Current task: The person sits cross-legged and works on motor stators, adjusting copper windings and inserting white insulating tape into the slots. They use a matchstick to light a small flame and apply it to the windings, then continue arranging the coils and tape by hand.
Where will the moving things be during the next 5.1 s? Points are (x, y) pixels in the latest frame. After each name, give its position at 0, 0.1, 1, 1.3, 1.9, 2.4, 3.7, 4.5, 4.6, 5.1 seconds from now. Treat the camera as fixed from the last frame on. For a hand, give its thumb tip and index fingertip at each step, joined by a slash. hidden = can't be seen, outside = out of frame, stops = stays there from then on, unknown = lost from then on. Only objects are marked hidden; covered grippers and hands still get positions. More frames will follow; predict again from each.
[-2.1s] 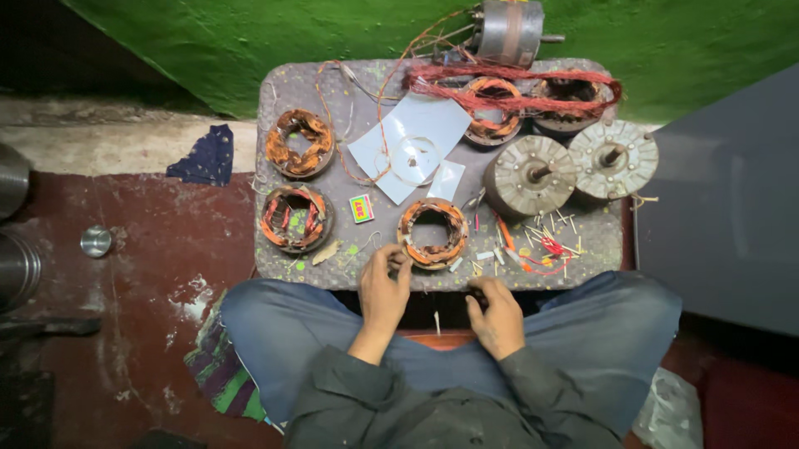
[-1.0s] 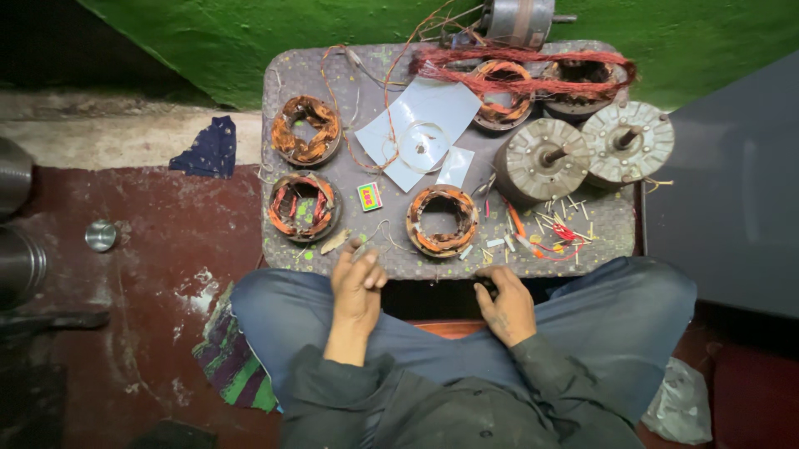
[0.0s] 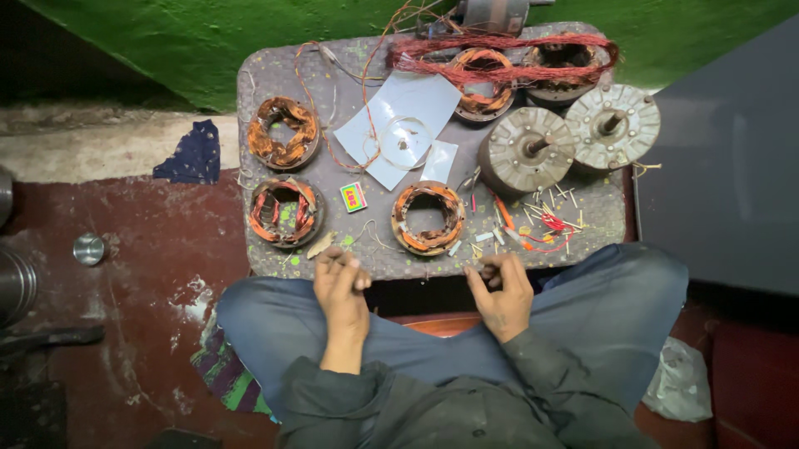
left hand: (360, 263)/(345, 252) (384, 262)/(373, 254) (435, 276)/(439, 275) (428, 272)/(432, 266) (426, 267)/(434, 271) (433, 271)/(435, 258) (420, 273)/(423, 265) (420, 277)/(423, 270) (419, 278)/(422, 272) (420, 282)/(418, 279)
right hand: (469, 269)/(483, 262) (467, 264)/(481, 249) (443, 299)/(444, 285) (442, 295)/(445, 287) (438, 306)/(436, 299) (444, 308)/(435, 298) (455, 266)/(457, 271) (450, 270)/(452, 269) (429, 304)/(429, 298) (453, 265)/(459, 265)

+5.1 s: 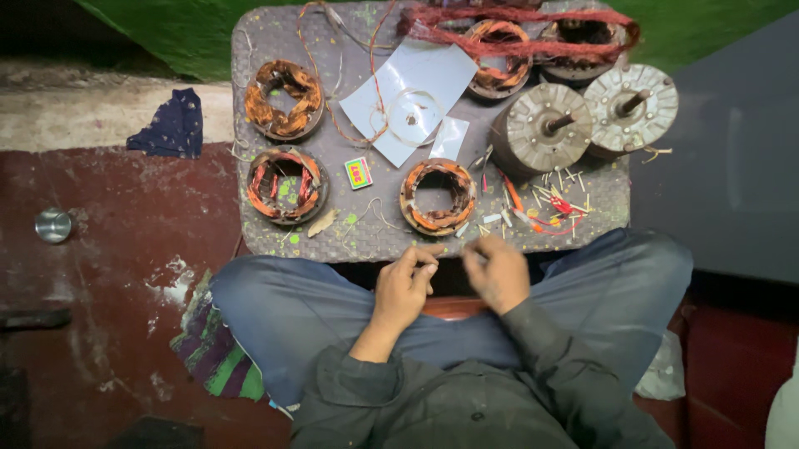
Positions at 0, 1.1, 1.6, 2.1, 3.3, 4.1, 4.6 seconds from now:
thin copper lead wire: (449, 256) (450, 255) (452, 267) (457, 273) (449, 277) (445, 260) (445, 258)
small metal scraping blade: (472, 254) (470, 251) (466, 277) hidden hidden hidden hidden
left hand: (431, 266)/(428, 264) (433, 275)/(430, 274) (439, 285)/(435, 286) (413, 255)/(418, 257) (444, 274)/(439, 273) (435, 247)/(438, 247) (440, 244)/(440, 247)
right hand: (463, 248)/(469, 248) (467, 253)/(467, 251) (455, 282)/(463, 274) (471, 275)/(477, 266) (463, 286)/(459, 280) (477, 274)/(453, 267) (463, 268)/(449, 264)

